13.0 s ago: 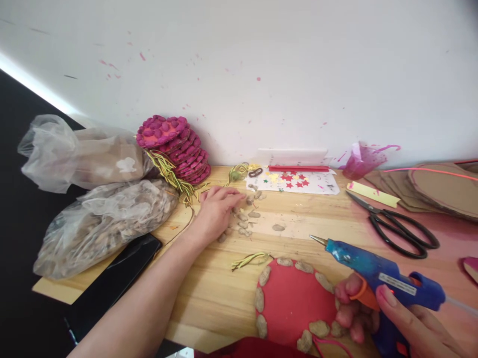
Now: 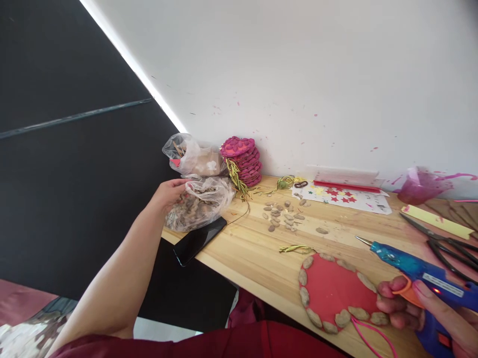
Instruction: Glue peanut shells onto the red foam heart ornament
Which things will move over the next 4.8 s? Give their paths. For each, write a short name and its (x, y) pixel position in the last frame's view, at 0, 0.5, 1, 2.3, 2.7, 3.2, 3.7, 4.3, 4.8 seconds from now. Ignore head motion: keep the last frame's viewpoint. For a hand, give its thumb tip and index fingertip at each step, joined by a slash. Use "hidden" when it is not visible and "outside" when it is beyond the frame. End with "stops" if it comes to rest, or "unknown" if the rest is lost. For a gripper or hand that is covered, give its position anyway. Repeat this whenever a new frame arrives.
left hand: (197, 185)/(193, 184) (237, 208)/(235, 204) (266, 202)/(267, 200) (273, 208)/(277, 205) (275, 208)/(279, 208) (273, 210)/(276, 209) (279, 205)/(277, 201) (278, 196)/(278, 194) (271, 196)/(273, 193)
right hand: (402, 276)/(403, 275) (398, 282)/(393, 289) (403, 284)/(389, 289) (399, 285)/(390, 292) (402, 284)/(391, 290) (404, 283)/(389, 289) (404, 286)/(389, 290) (403, 286)/(395, 293) (403, 287)/(392, 292)

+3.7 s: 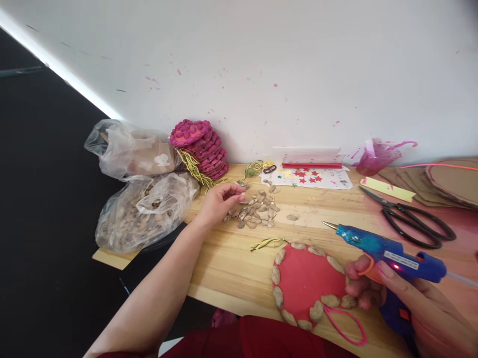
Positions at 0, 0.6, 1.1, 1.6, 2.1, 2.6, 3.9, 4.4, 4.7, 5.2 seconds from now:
small peanut shell piece: (242, 197) (241, 192) (237, 189) (235, 187) hidden hidden hidden hidden hidden hidden
tan peanut shell: hidden hidden hidden hidden hidden (225, 218) (245, 231) (289, 247) stops
left hand: (246, 198)/(244, 193) (242, 189)/(243, 185) (237, 189)/(239, 184) (232, 186)/(236, 181) (228, 190)/(234, 183) (222, 219)/(228, 217) (243, 234)/(246, 231) (286, 250)/(288, 248) (285, 250)/(287, 249) (268, 232)/(268, 239)

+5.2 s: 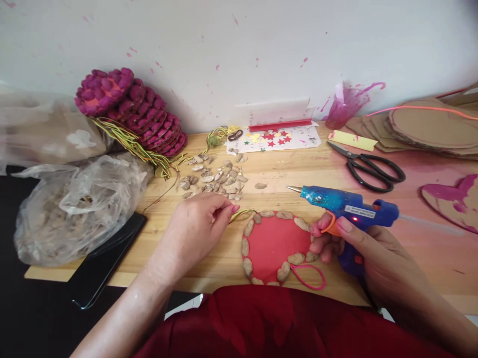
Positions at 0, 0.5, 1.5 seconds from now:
left hand: (232, 207)/(233, 214) (252, 221)/(257, 218) (252, 222)/(255, 220)

